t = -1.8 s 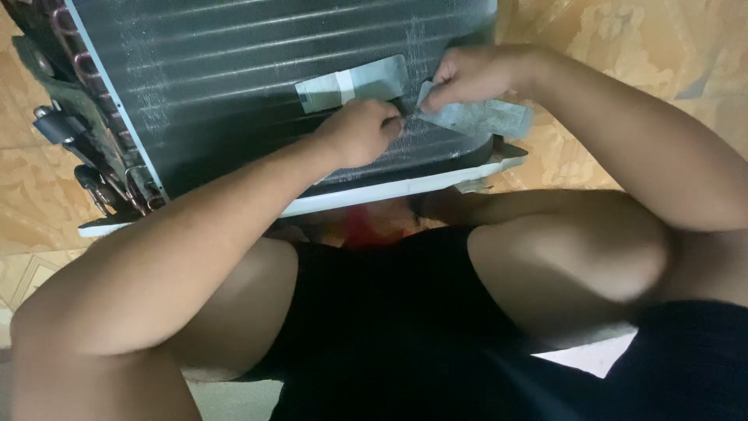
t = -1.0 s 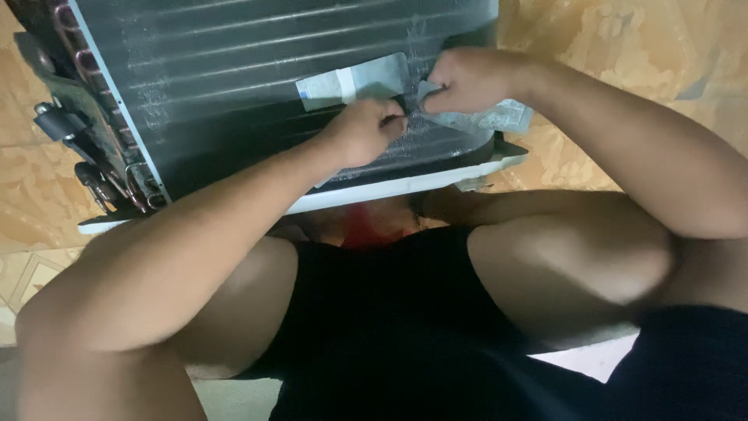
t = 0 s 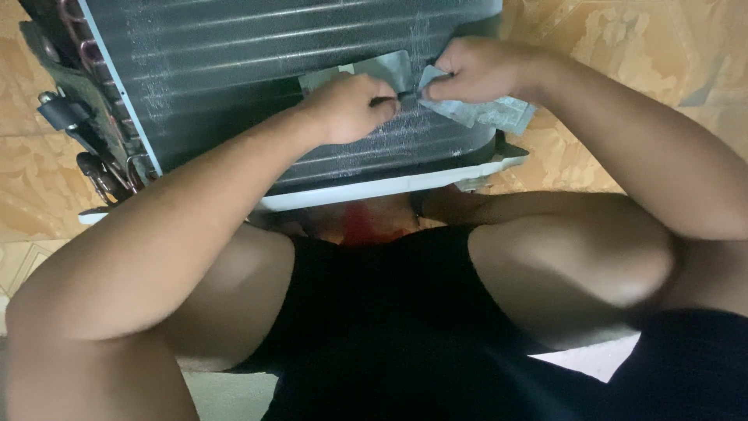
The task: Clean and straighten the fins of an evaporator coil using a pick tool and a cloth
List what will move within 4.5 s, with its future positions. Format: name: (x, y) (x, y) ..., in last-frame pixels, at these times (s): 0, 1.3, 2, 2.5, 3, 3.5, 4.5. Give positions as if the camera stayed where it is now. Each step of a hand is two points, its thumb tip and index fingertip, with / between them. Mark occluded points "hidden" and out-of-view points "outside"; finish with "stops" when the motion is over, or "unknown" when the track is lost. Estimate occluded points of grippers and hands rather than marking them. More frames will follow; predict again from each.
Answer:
thin metal pick tool: (369, 105) (339, 164) (344, 153) (356, 158) (367, 170) (359, 173) (344, 152)
flat gray metal plate: (477, 106) (469, 121) (459, 122) stops
left hand: (398, 106)/(395, 113) (393, 133)/(366, 156) (395, 121)/(380, 139) (400, 119)/(387, 150) (398, 127)/(397, 136) (398, 121)/(399, 135) (395, 120)/(388, 137)
right hand: (428, 96)/(463, 94) (420, 112)/(460, 96) (413, 109)/(442, 109) (412, 106)/(443, 102) (409, 104)/(434, 109) (407, 109)/(438, 106) (415, 110)/(450, 106)

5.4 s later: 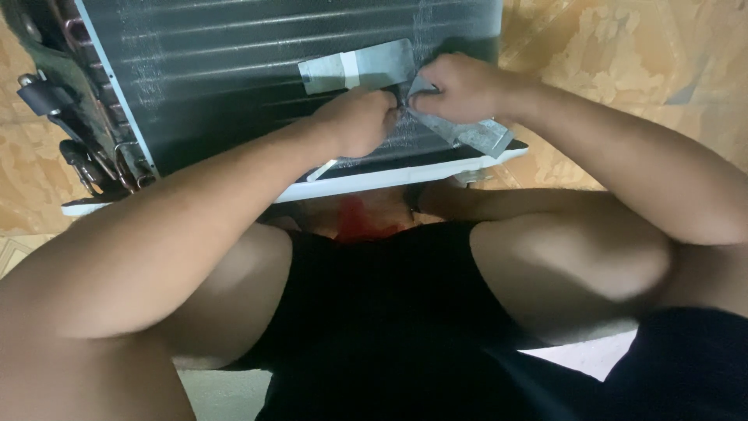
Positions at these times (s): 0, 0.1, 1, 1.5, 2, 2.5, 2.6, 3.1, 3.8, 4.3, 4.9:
thin metal pick tool: (352, 146) (351, 146) (340, 164) (342, 151) (351, 160) (362, 176) (363, 176) (361, 168) (366, 168) (363, 167) (357, 166)
left hand: (398, 112)/(393, 131) (398, 112)/(391, 131) (396, 143)/(380, 148) (401, 129)/(384, 143) (404, 132)/(392, 147) (411, 136)/(398, 152) (408, 139)/(400, 154) (404, 124)/(399, 145) (406, 124)/(399, 145) (402, 126)/(400, 147) (402, 130)/(397, 150)
right hand: (411, 101)/(443, 105) (412, 102)/(446, 102) (420, 117)/(452, 119) (420, 119)/(451, 114) (418, 121)/(446, 116) (417, 119)/(440, 119) (417, 119)/(436, 117) (417, 117)/(446, 115) (415, 117)/(438, 116) (414, 118)/(442, 118) (418, 117)/(443, 119)

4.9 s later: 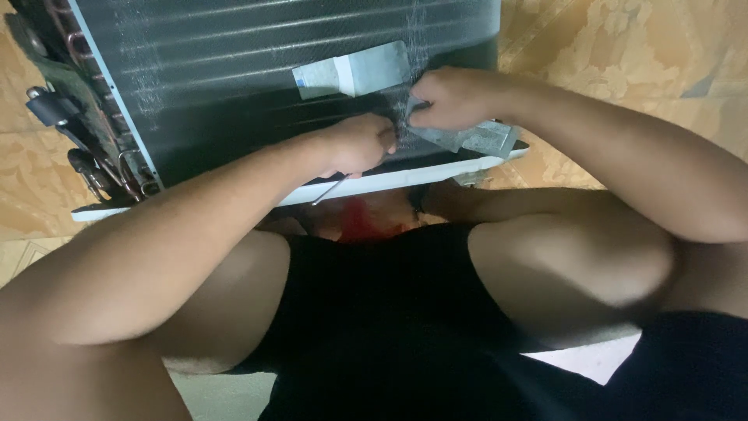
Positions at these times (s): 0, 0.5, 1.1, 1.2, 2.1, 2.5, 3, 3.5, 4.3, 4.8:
thin metal pick tool: (352, 170) (357, 169) (361, 176) (362, 177) (355, 162) (352, 176) (355, 175) (356, 180) (302, 155) (315, 139)
flat gray metal plate: (463, 132) (462, 132) (461, 138) (461, 140) (475, 129) (467, 136) (462, 141) (460, 146) (456, 107) (430, 85)
left hand: (397, 133)/(391, 153) (397, 133)/(396, 154) (396, 132)/(400, 152) (399, 132)/(402, 153) (396, 118)/(399, 142) (398, 135)/(393, 157) (399, 136)/(396, 158) (400, 138)/(400, 151) (353, 113)/(363, 131) (353, 120)/(364, 121)
right hand: (413, 119)/(439, 121) (413, 119)/(434, 120) (411, 123)/(434, 127) (414, 123)/(438, 123) (420, 107)/(448, 109) (419, 121)/(441, 120) (415, 125)/(443, 124) (412, 130)/(439, 128) (410, 90)/(423, 92) (375, 57)/(416, 57)

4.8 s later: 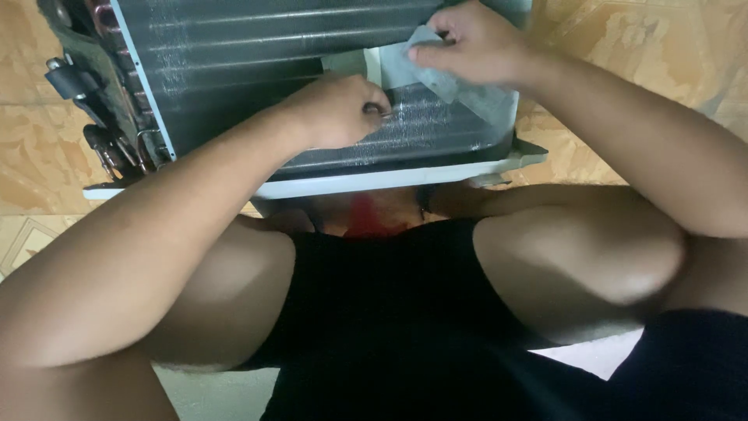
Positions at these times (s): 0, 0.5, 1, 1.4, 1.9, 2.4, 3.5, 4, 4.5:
thin metal pick tool: (341, 131) (340, 137) (340, 173) (376, 132) (423, 22) (397, 87) (417, 100) stops
flat gray metal plate: (462, 84) (449, 77) (464, 95) (478, 35) (473, 9) outside outside (519, 2) (514, 6)
bent metal plate with blue sticker: (375, 67) (375, 67) (375, 67) (375, 67) (375, 67) (388, 66) (355, 50) stops
left hand: (382, 114)/(391, 116) (379, 138)/(387, 126) (391, 151)/(404, 161) (389, 115)/(451, 110) (464, 43)/(466, 56) (435, 32)/(451, 21) (449, 57)/(456, 49) (438, 73)/(443, 51) (441, 72)/(444, 55)
right hand: (409, 53)/(451, 55) (407, 55)/(413, 57) (466, 54)/(436, 63) (475, 33)/(465, 24) (495, 13)/(486, 31) outside/(469, 30) (480, 26)/outside (476, 24)/(463, 53) (467, 33)/(470, 61)

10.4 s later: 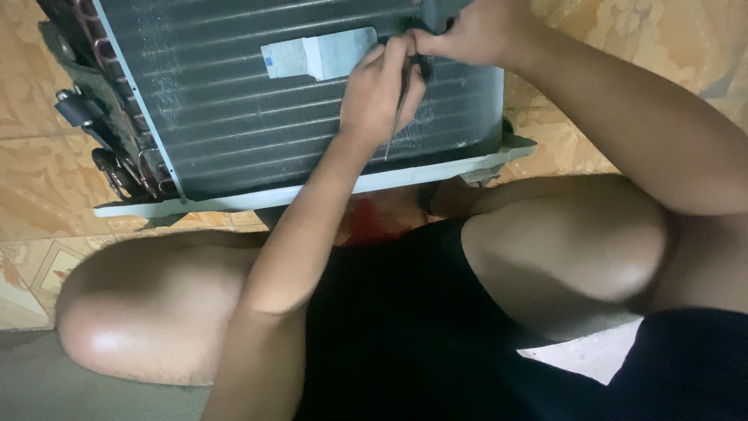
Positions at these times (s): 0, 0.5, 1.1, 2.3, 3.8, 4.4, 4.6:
thin metal pick tool: (399, 106) (397, 108) (397, 115) (389, 111) (316, 172) (319, 161) (316, 165)
flat gray metal plate: (442, 12) (444, 7) outside outside (475, 107) (444, 89) (444, 111)
left hand: (415, 70)/(412, 52) (417, 70)/(410, 49) (406, 78)/(400, 45) (410, 65)/(412, 58) (341, 132)/(357, 126) (317, 122)/(345, 121) (325, 120)/(340, 127)
right hand: (414, 35)/(449, 17) (407, 39)/(426, 13) (397, 34)/(422, 8) outside (440, 135)/(483, 103) (437, 103)/(458, 115) (445, 126)/(441, 109)

